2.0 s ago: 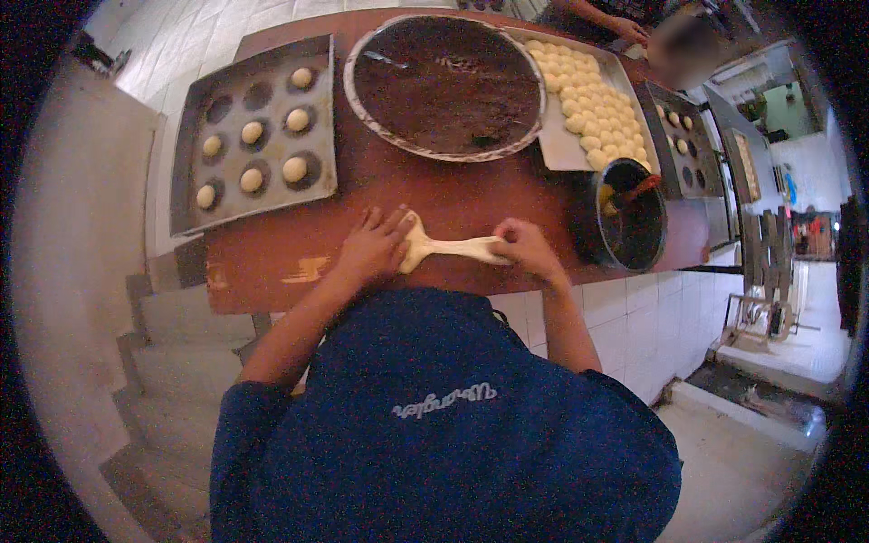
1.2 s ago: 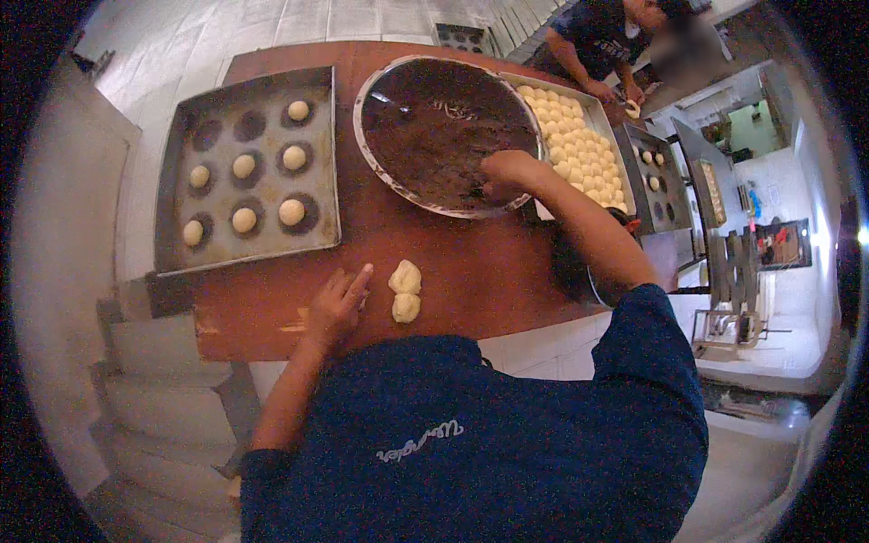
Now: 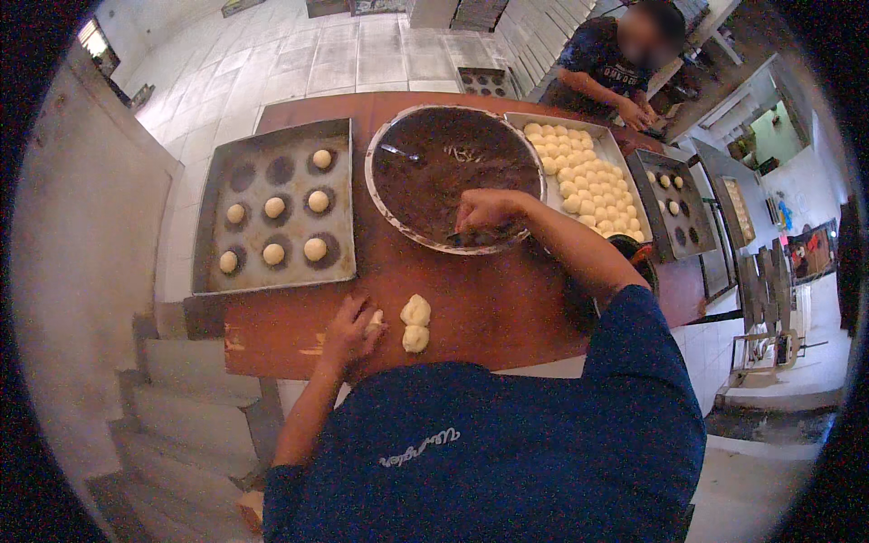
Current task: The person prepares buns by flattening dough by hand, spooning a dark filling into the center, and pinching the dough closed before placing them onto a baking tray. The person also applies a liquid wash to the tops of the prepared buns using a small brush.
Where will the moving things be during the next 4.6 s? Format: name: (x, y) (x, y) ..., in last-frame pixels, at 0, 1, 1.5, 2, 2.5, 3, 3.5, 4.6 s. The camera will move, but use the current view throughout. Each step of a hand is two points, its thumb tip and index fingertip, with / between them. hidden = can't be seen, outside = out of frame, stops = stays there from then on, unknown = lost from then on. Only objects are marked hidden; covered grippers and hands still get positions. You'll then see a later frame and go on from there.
pale dough piece: (375, 319) (339, 295) (310, 313) (351, 332) (364, 346) (407, 332) (419, 331) (499, 301)
metal spoon: (458, 233) (384, 308) hidden hidden hidden (487, 247) (487, 247) hidden
left hand: (378, 327)/(370, 301) (292, 286)/(328, 271) (279, 317)/(303, 292) (346, 343)/(350, 316) (331, 334)/(353, 307) (396, 331)/(407, 306) (417, 334)/(407, 312) (324, 327)/(311, 320)
right hand: (464, 230)/(463, 229) (418, 334)/(403, 319) (422, 236)/(420, 219) (355, 324)/(348, 304) (382, 345)/(369, 328) (421, 330)/(416, 298) (436, 331)/(424, 318) (493, 295)/(508, 290)

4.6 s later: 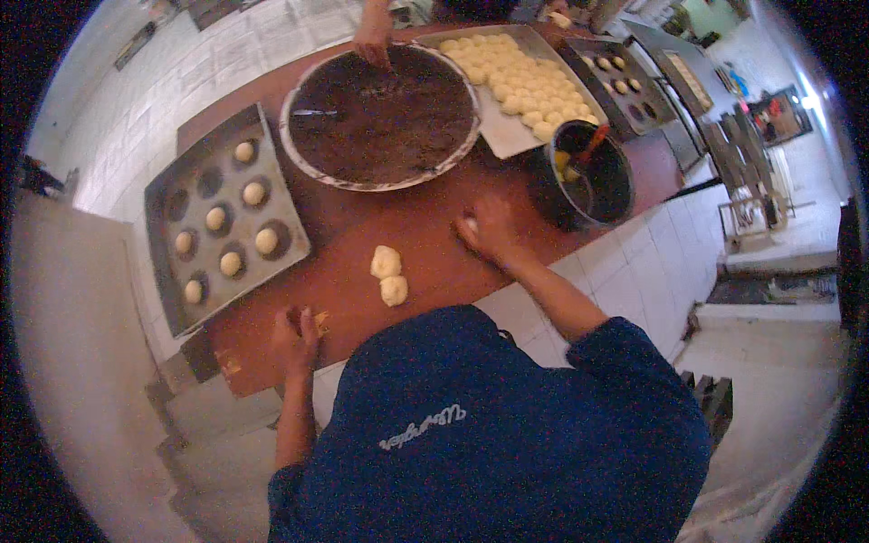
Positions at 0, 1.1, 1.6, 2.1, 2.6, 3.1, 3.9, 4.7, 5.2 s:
pale dough piece: (470, 225) (463, 216) (269, 253) (207, 167) stops
pale dough piece: (394, 291) (394, 291) (394, 291) (394, 291) (394, 291) (275, 328) (313, 286) (302, 304) (309, 276)
metal spoon: hidden hidden hidden hidden hidden hidden (343, 109) (404, 156) (320, 208)
left hand: (305, 311)/(291, 309) (262, 317)/(248, 308) (287, 292)/(283, 301) (303, 290)/(295, 302) (352, 279)/(327, 276) (276, 330)/(271, 321) (341, 280)/(296, 275) (300, 296)/(295, 282) (289, 271)/(313, 258)
right hand: (462, 221)/(476, 211) (458, 226)/(461, 211) (274, 261)/(266, 247) (194, 199)/(187, 154) (414, 269)/(377, 250) (406, 170)/(406, 166) (372, 122)/(360, 117) (411, 155)/(412, 159) (358, 219)/(338, 201)

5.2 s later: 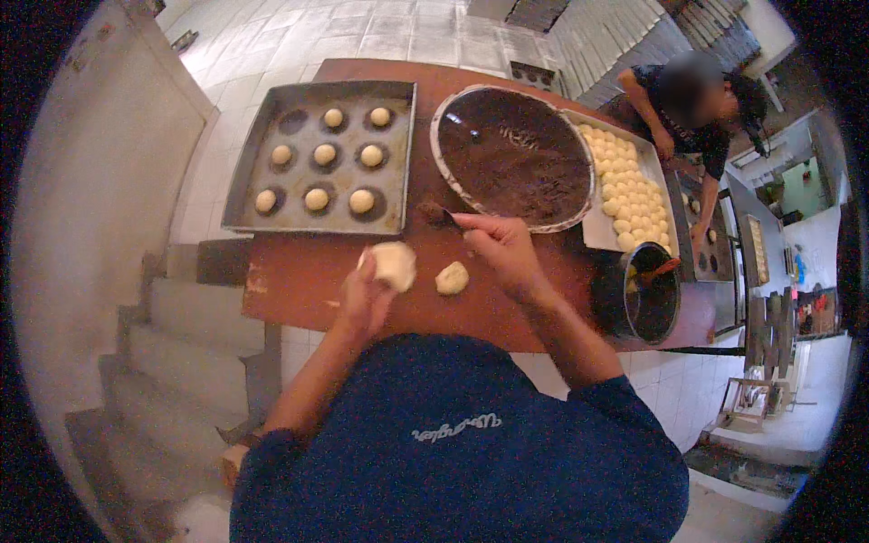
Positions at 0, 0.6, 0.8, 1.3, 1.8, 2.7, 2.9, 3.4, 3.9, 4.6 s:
pale dough piece: (391, 265) (392, 249) (380, 256) (413, 268) (425, 267) (527, 314) (522, 305) (512, 286) (519, 273) (297, 116)
metal spoon: (441, 214) (536, 206) (537, 208) (540, 216) (540, 216) (540, 216) (540, 216) (540, 216) (540, 216) hidden
left hand: (371, 251)/(396, 252) (348, 232)/(388, 222) (350, 251)/(377, 235) (405, 273)/(398, 255) (412, 270)/(415, 255) (431, 303)/(414, 258) (408, 283)/(387, 252) (333, 282)/(303, 261) (310, 260)/(288, 244) (341, 260)/(327, 265)
right hand: (463, 241)/(452, 217) (542, 196)/(543, 194) (484, 212)/(483, 197) (413, 272)/(412, 260) (438, 279)/(431, 269) (513, 314)/(518, 301) (490, 266)/(497, 258) (505, 287)/(509, 270) (512, 280)/(521, 271) (290, 120)/(299, 106)

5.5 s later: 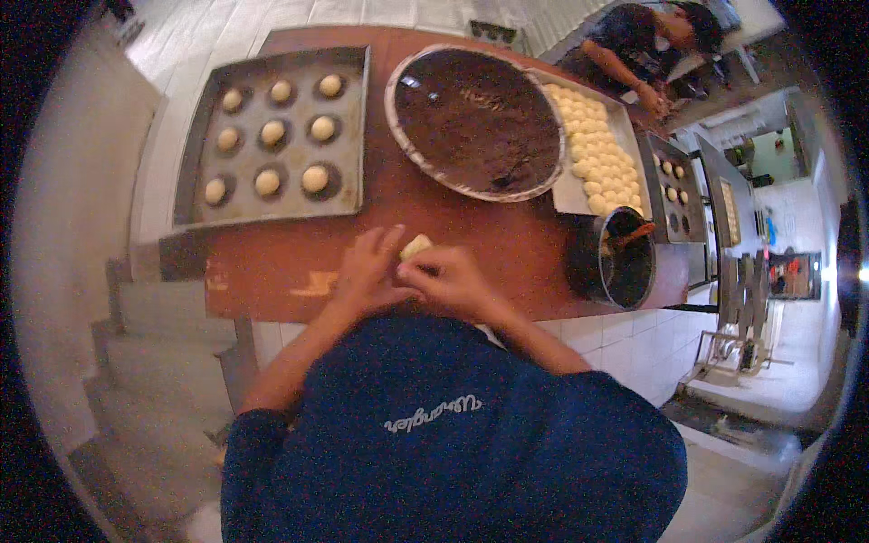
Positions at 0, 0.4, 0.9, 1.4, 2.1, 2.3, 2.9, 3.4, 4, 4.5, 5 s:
pale dough piece: (415, 248) (412, 244) (438, 251) (440, 249) (441, 244) (405, 270) (373, 224) (336, 252) (406, 278) (415, 272) (388, 237)
metal spoon: hidden (510, 176) (447, 118) (466, 192) (490, 176) (508, 169) (383, 226) (504, 167) (517, 174) (531, 183) hidden
left hand: (409, 269)/(396, 237) (408, 259)/(409, 227) (445, 253)/(429, 202) (448, 251)/(438, 208) (437, 247)/(447, 211) (416, 265)/(414, 244) (335, 213)/(366, 205) (281, 240)/(329, 224) (398, 288)/(396, 257) (396, 273)/(393, 247) (426, 222)/(420, 200)
right hand: (410, 270)/(407, 264) (512, 157)/(515, 154) (461, 137)/(455, 123) (479, 186)/(467, 183) (498, 173)/(500, 179) (527, 170)/(512, 171) (412, 257)/(396, 224) (504, 164)/(513, 154) (418, 265)/(405, 234) (435, 272)/(426, 258) (411, 262)/(405, 234)

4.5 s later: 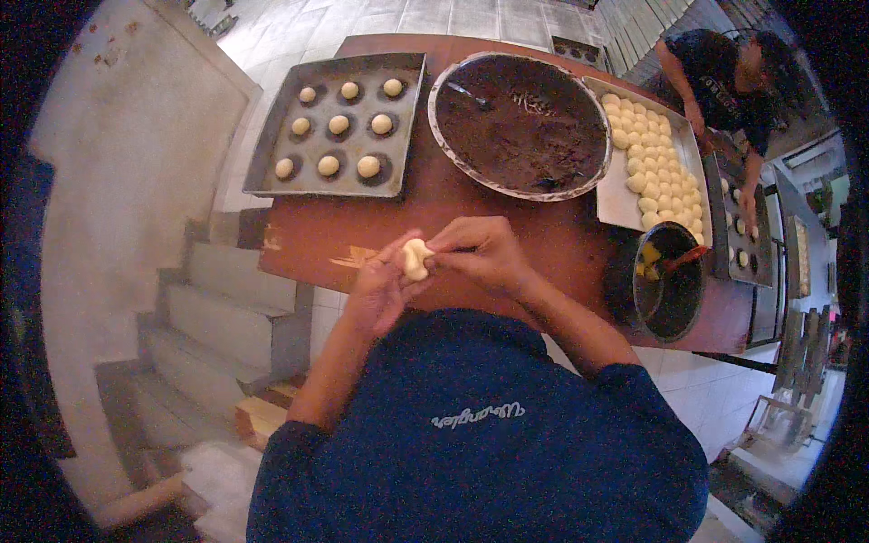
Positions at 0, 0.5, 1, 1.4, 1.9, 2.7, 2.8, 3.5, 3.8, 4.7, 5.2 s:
pale dough piece: (415, 258) (387, 219) (508, 294) (515, 277) (522, 245) (526, 276) (542, 267) (548, 279) stops
pale dough piece: hidden hidden hidden hidden hidden hidden hidden (640, 157) (388, 206) (467, 259) (452, 259)
metal spoon: (546, 183) hidden hidden hidden hidden hidden hidden hidden hidden (567, 188) (494, 135)
left hand: (399, 256)/(408, 235) (426, 210)/(435, 194) (424, 267)/(412, 238) (372, 247)/(365, 235) (373, 246)/(364, 233) (372, 240)/(365, 226) (370, 248)/(364, 235) (372, 264)/(362, 249) (386, 237)/(415, 207) (466, 271)/(472, 243) (457, 263)/(448, 228)
right hand: (437, 262)/(432, 248) (409, 246)/(409, 220) (502, 295)/(508, 281) (506, 269)/(515, 260) (512, 251)/(519, 239) (511, 277)/(523, 263) (530, 263)/(544, 247) (637, 160)/(635, 153) (461, 255)/(451, 243) (571, 196)/(574, 191) (512, 148)/(504, 141)

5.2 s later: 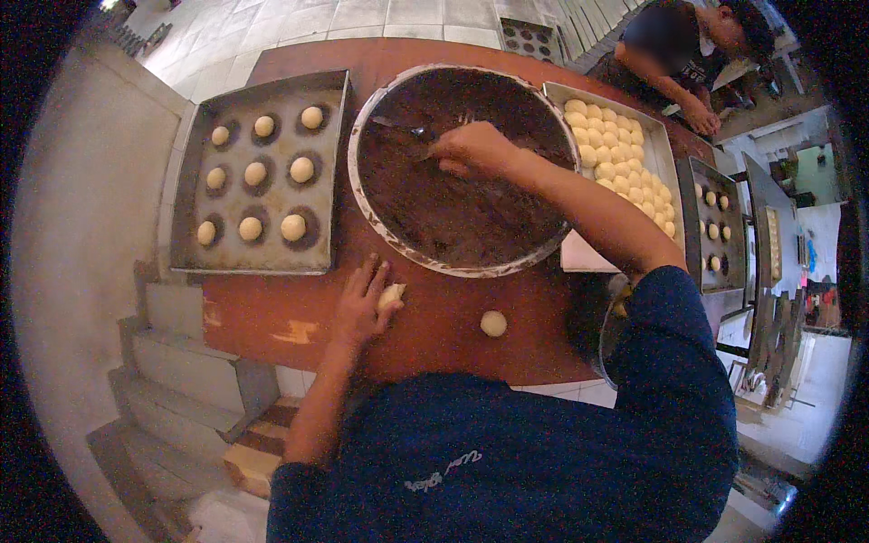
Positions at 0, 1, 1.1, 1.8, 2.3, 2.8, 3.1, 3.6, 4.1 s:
pale dough piece: (391, 297) (397, 294) (402, 292) (362, 313) (305, 296) (324, 329) (372, 381) (386, 359) (370, 372)
metal spoon: (426, 156) (490, 235) (506, 228) (421, 273) (443, 286) (534, 246) (534, 246) (534, 246) hidden
left hand: (397, 301)/(382, 264) (406, 297)/(391, 263) (408, 297)/(398, 268) (365, 324)/(362, 305) (257, 290)/(290, 271) (278, 306)/(323, 285) (358, 393)/(370, 355) (375, 374)/(365, 318) (410, 362)/(414, 331)
right hand: (450, 165)/(440, 157) (503, 228)/(501, 226) (507, 226)/(505, 224) (453, 289)/(439, 268) (463, 305)/(459, 288) (369, 354)/(348, 339) (381, 388)/(365, 353) (415, 368)/(405, 352) (407, 400)/(394, 377)

